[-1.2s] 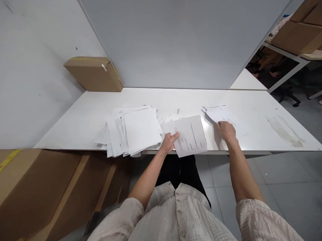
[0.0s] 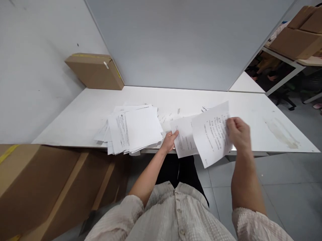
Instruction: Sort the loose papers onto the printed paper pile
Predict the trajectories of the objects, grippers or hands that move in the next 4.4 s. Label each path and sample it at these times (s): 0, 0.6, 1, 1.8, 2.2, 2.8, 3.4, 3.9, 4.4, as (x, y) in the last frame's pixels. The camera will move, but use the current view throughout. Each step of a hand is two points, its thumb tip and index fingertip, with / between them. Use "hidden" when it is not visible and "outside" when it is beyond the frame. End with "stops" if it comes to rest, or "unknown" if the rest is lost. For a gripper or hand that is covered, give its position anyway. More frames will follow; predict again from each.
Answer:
white sheet with printed text lines: (212, 134) (189, 136) (190, 136) (196, 129) (202, 140) (202, 142) (197, 149) (203, 146) (143, 125)
left hand: (179, 131)/(182, 130) (179, 130)/(182, 131) (180, 130)/(183, 132) (182, 131)/(183, 129) (189, 134)/(188, 137) (188, 135)/(190, 135) (177, 133)/(185, 127) (176, 133)/(185, 128) (184, 136)/(185, 128)
right hand: (229, 121)/(227, 125) (202, 127)/(201, 132) (202, 128)/(201, 125) (207, 129)/(207, 129) (212, 136)/(212, 135) (214, 139)/(214, 138) (204, 143)/(205, 145) (212, 140)/(213, 141) (150, 115)/(151, 117)

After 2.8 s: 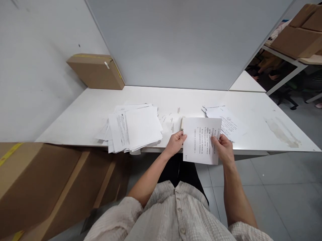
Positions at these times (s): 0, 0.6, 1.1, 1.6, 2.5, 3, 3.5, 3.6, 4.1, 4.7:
white sheet with printed text lines: (201, 140) (196, 148) (202, 144) (142, 123) stops
white sheet with short text lines: (227, 123) (227, 123) (227, 123) (227, 123) (222, 117) (195, 132) (189, 135) (189, 135) (188, 135) (179, 142)
white sheet with printed paragraphs: hidden hidden hidden hidden hidden (222, 117) (222, 117) (221, 116) (221, 117) (198, 139)
left hand: (187, 134)/(189, 134) (176, 132)/(185, 126) (176, 132)/(184, 127) (184, 135)/(185, 127) (177, 132)/(184, 126) (182, 131)/(184, 125) (179, 131)/(180, 130) (179, 132)/(181, 130) (178, 131)/(180, 130) (176, 128)/(179, 131)
right hand: (213, 137)/(213, 136) (204, 142)/(205, 144) (212, 138)/(213, 140) (150, 114)/(151, 116) (219, 122)/(217, 124) (212, 128)/(210, 132) (213, 121)/(214, 121) (214, 121)/(214, 121) (227, 117)/(225, 118) (213, 123)/(213, 125)

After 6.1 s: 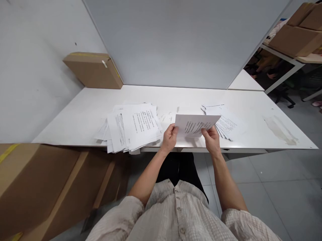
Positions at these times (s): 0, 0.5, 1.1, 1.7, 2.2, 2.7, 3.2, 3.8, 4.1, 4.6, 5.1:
white sheet with printed paragraphs: (195, 125) (204, 148) (196, 146) (207, 137) (140, 125) stops
white sheet with bulleted text: (225, 123) (225, 123) (225, 123) (225, 123) (225, 123) (225, 123) (218, 115) (196, 129) (189, 132) stops
white cover sheet with round emblem: hidden hidden hidden hidden hidden hidden hidden (223, 116) (223, 116) (221, 116) (226, 110)
left hand: (178, 127)/(181, 126) (175, 130)/(177, 124) (176, 131)/(184, 126) (177, 132)/(184, 127) (184, 135)/(185, 127) (176, 133)/(184, 127) (176, 133)/(184, 126) (180, 131)/(183, 130) (176, 129)/(177, 128) stops
right hand: (202, 129)/(202, 124) (212, 143)/(211, 142) (204, 142)/(204, 142) (217, 135)/(217, 133) (149, 116)/(153, 118) (212, 121)/(217, 115) (219, 120)/(216, 123) (214, 129)/(209, 133) (213, 122)/(216, 118) (217, 121)/(216, 123) (241, 115)/(238, 116)

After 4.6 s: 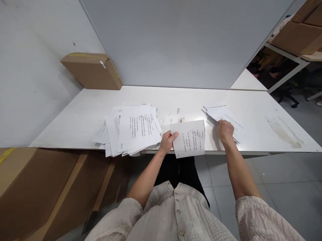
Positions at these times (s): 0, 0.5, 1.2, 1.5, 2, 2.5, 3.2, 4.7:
white sheet with bulleted text: (189, 139) (187, 139) (172, 154) hidden hidden hidden hidden hidden
white cover sheet with round emblem: (223, 118) (229, 115) (188, 140) (187, 141) (201, 129) (196, 130) (207, 158) (141, 130)
left hand: (178, 133)/(179, 131) (177, 131)/(178, 130) (174, 129)/(178, 130) (174, 130)/(177, 131) (182, 125)/(185, 123) (181, 128)/(184, 126) (176, 130)/(180, 125) (183, 136)/(184, 129)
right hand: (219, 123)/(218, 125) (245, 119)/(241, 119) (201, 130)/(200, 133) (199, 130)/(199, 131) (211, 127)/(210, 125) (205, 130)/(204, 126) (212, 148)/(212, 147) (151, 117)/(152, 120)

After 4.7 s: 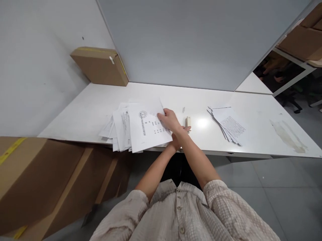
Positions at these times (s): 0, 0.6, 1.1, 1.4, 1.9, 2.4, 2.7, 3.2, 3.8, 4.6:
white sheet with dense text: (231, 124) (231, 124) (230, 118) (232, 119) (226, 140) (201, 136) (200, 136) (199, 137) (185, 150) hidden
white form with one dark stripe: hidden hidden hidden hidden (232, 119) (232, 119) (230, 120) (254, 123) (199, 139) (211, 129)
left hand: (188, 135)/(189, 128) (182, 133)/(190, 127) (182, 132)/(190, 127) (182, 132)/(190, 127) (192, 137)/(195, 134) (184, 133)/(187, 131) (184, 133)/(186, 132) (183, 130)/(185, 129) (179, 127)/(185, 129) (191, 128)/(192, 125)
right hand: (158, 114)/(160, 117) (220, 124)/(224, 120) (223, 122)/(221, 123) (223, 124)/(220, 126) (225, 136)/(220, 140) (217, 123)/(220, 120) (221, 122)/(220, 123) (272, 128)/(265, 130) (211, 129)/(209, 132) (216, 127)/(215, 124)

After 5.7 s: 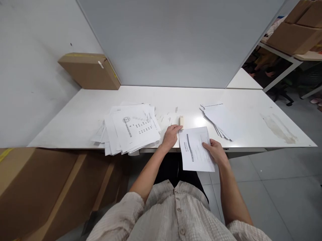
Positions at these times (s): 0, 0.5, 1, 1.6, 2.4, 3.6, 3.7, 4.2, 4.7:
white form with one dark stripe: (196, 149) (199, 145) (142, 126) (136, 127) stops
white form with two dark stripes: (222, 120) (222, 120) (222, 120) (222, 120) (218, 114) (186, 131) (185, 131) (181, 134) hidden
white sheet with faint text: hidden hidden hidden hidden hidden (220, 117) (219, 117) (204, 131) (187, 132)
left hand: (174, 132)/(182, 126) (174, 132)/(183, 126) (182, 134)/(182, 128) (174, 132)/(183, 126) (177, 131)/(181, 123) stops
right hand: (202, 143)/(202, 142) (208, 141)/(208, 140) (151, 118)/(151, 117) (213, 122)/(216, 122) (222, 120)/(220, 121) (216, 122)/(215, 124) (217, 122)/(215, 125) (222, 113)/(220, 120) (200, 122)/(199, 126)

